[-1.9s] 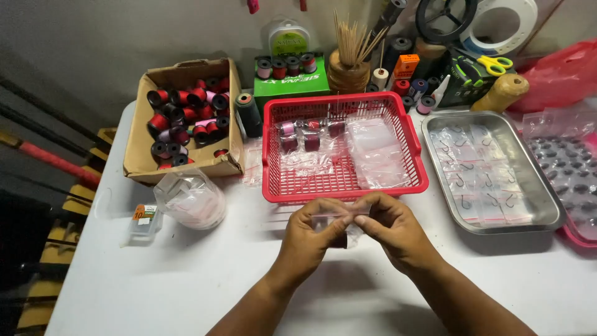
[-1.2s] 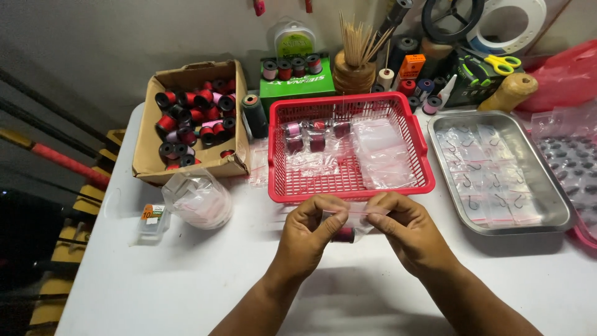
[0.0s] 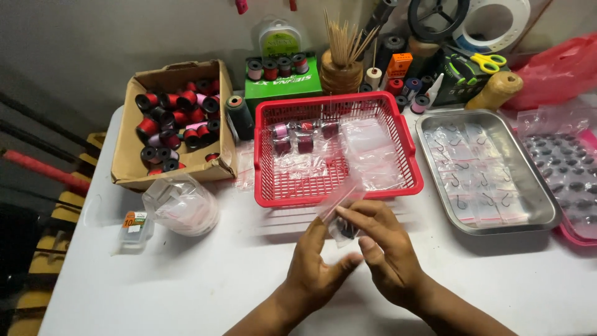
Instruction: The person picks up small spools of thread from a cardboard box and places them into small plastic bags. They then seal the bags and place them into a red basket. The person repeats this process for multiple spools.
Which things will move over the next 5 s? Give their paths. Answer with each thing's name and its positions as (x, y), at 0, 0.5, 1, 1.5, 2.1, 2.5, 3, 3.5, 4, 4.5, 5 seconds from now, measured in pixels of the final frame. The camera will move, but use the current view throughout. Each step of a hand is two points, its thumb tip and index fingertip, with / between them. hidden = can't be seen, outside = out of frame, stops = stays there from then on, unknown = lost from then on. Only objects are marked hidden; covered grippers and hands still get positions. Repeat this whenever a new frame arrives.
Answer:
small zip bag with maroon thread spool: (342, 217) (347, 234) (344, 234) (344, 234) (358, 235) (364, 250) (389, 302) (387, 226) (371, 158) (356, 140) (325, 140)
left hand: (359, 254)/(350, 204) (345, 228)/(352, 222) (337, 223)/(336, 224) (324, 214)/(344, 215) (364, 251)/(369, 245) (364, 252)/(368, 259) (362, 273)/(362, 247) (361, 260)/(364, 251) (360, 258)/(363, 253) stops
right hand: (365, 239)/(340, 211) (354, 226)/(354, 224) (359, 223)/(357, 223) (380, 210)/(354, 212) (367, 226)/(363, 224) (364, 258)/(360, 254) (391, 275)/(379, 279) (384, 206)/(364, 205) (392, 149)/(379, 153) (379, 135)/(363, 137) (339, 131)/(335, 145)

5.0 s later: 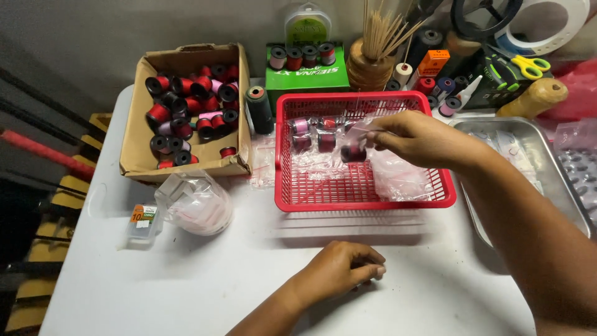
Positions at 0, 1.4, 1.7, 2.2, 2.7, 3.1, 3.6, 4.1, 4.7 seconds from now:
left hand: (382, 272)/(384, 269) (382, 271)/(383, 266) (383, 271)/(383, 267) (383, 271)/(383, 266) (383, 272)/(382, 267) (382, 273)/(381, 266) (358, 302)/(362, 293) (196, 155)/(180, 163) (188, 164)/(167, 152)
right hand: (371, 136)/(364, 150) (345, 155)/(347, 157) (333, 173)/(342, 158) (367, 115)/(366, 112) (309, 171)/(288, 135) (308, 170)/(290, 136) (380, 186)/(378, 154) (406, 212)/(395, 204) (415, 204)/(405, 199)

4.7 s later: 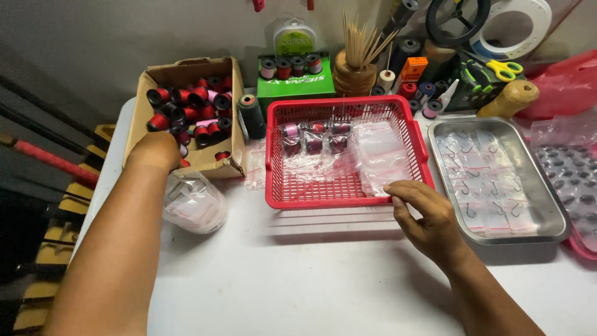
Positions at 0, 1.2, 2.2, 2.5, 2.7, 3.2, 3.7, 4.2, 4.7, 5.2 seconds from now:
left hand: (187, 167)/(167, 157) (180, 158)/(176, 155) (189, 148)/(181, 142) (167, 155)/(160, 155) (183, 154)/(159, 151) (185, 167)/(169, 164) (194, 169)/(174, 155) (193, 161)/(174, 154) (188, 140)/(177, 139) (190, 137)/(179, 141)
right hand: (394, 195)/(385, 192) (402, 192)/(391, 191) (400, 193)/(389, 192) (401, 194)/(390, 193) (403, 193)/(393, 192) (403, 195)/(396, 191) (402, 196)/(395, 190) (413, 189)/(405, 185) stops

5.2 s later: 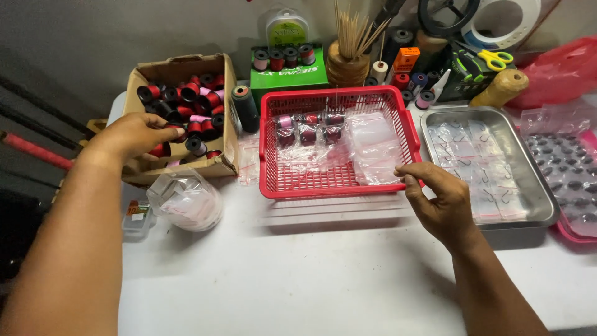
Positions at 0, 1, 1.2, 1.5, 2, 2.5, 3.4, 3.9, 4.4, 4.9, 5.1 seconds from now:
red thread spool with black ends: (173, 133) (329, 212) (348, 226) (351, 224) (354, 229) stops
left hand: (182, 130)/(172, 135) (329, 227)/(335, 198) (347, 238)/(355, 212) (348, 235)/(354, 211) (357, 252)/(349, 213) (339, 174)/(337, 155) (341, 161)/(341, 160) (343, 167)/(340, 168) (341, 167)/(341, 167) (341, 160)/(342, 151) (340, 163)/(342, 152)
right hand: (408, 177)/(398, 172) (428, 175)/(415, 171) (430, 176)/(417, 172) (438, 173)/(423, 169) (445, 168)/(435, 162) (386, 159)/(382, 147) (360, 168)/(357, 168) (386, 147)/(380, 141) (388, 129)/(390, 125) (396, 124)/(396, 119) (395, 126)/(396, 122)

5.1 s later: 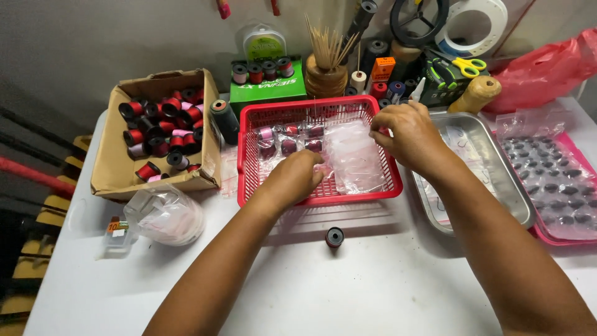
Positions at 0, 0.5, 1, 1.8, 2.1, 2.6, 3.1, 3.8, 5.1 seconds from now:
small clear zip bag: hidden (368, 113) (305, 152) (323, 192) (326, 204) (315, 217) (314, 217) (322, 221) (318, 224)
left hand: (320, 174)/(322, 162) (342, 152)/(334, 141) (290, 150)/(288, 150) (305, 200)/(303, 196) (299, 214)/(297, 204) (298, 214)/(301, 213) (294, 217)/(297, 215) (283, 217)/(285, 199) (290, 222)/(294, 211)
right hand: (374, 135)/(373, 131) (394, 112)/(388, 115) (334, 203)/(327, 193) (348, 193)/(343, 182) (358, 192)/(353, 184) (338, 204)/(334, 196) (342, 207)/(339, 201) (352, 200)/(352, 218) (341, 216)/(346, 211)

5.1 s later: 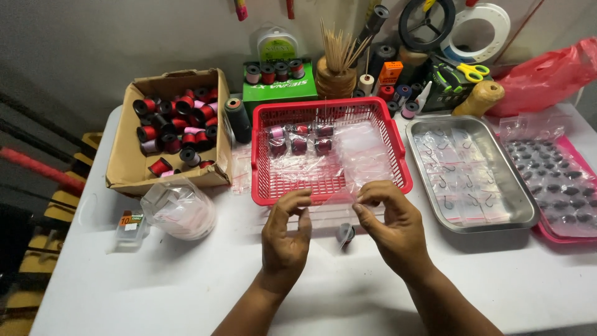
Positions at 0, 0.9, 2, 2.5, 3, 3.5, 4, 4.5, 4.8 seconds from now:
small clear zip bag: (333, 215) (335, 215) (330, 218) (330, 219) (332, 222) (340, 235) (330, 226) (328, 233) (332, 233)
left hand: (306, 213)/(310, 202) (318, 216)/(315, 215) (301, 212)/(304, 211) (300, 210)/(304, 213) (299, 215)/(302, 209) (358, 256)/(341, 215) (342, 236)/(324, 205) (346, 240)/(328, 211) (343, 250)/(333, 214)
right hand: (356, 207)/(360, 202) (349, 222)/(347, 201) (344, 229)/(331, 233) (349, 230)/(328, 230) (359, 218)/(329, 205) (348, 232)/(341, 245) (354, 239)/(327, 229) (345, 240)/(324, 230) (331, 248)/(319, 241)

